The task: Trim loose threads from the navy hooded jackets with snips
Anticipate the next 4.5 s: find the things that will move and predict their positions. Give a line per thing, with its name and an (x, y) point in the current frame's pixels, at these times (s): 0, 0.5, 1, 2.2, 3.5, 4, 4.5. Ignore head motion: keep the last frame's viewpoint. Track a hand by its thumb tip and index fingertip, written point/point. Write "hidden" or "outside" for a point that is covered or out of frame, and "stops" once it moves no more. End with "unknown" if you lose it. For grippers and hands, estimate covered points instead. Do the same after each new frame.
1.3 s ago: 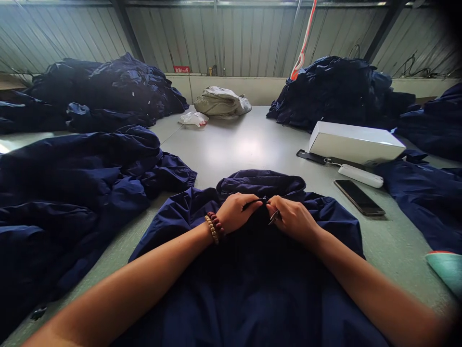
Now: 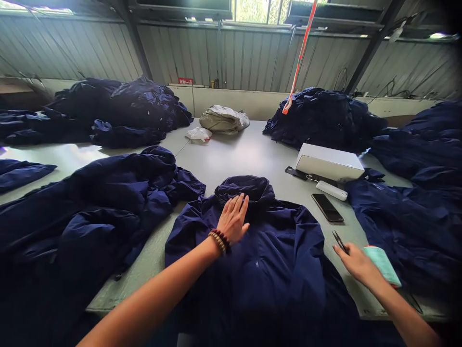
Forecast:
navy hooded jacket: (260, 265) (257, 268) (255, 266) (195, 267) (290, 240) (270, 254) (265, 252)
black thread snips: (341, 243) (348, 256) (353, 259) stops
left hand: (247, 224)/(247, 199) (213, 260)/(208, 236) (226, 250)/(220, 227) (150, 228)/(152, 223) (247, 195)/(249, 191) (222, 217)/(223, 208) (220, 210)/(220, 204)
right hand: (339, 250)/(344, 259) (348, 253)/(355, 265) (290, 234)/(290, 221) (242, 228)/(243, 225) (287, 198)/(290, 188) (279, 206)/(280, 205) (285, 204)/(283, 207)

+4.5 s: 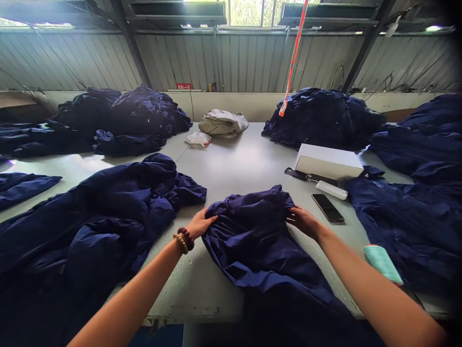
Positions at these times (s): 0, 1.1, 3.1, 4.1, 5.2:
navy hooded jacket: (267, 255) (251, 257) (250, 224) (252, 221) (254, 230)
left hand: (221, 216)/(221, 209) (236, 239)/(233, 218) (209, 295)/(216, 265) (170, 252)/(189, 239) (187, 249)/(184, 261)
right hand: (285, 207)/(283, 210) (279, 243)/(290, 227) (327, 289)/(333, 264) (334, 251)/(332, 246) (335, 258)/(337, 263)

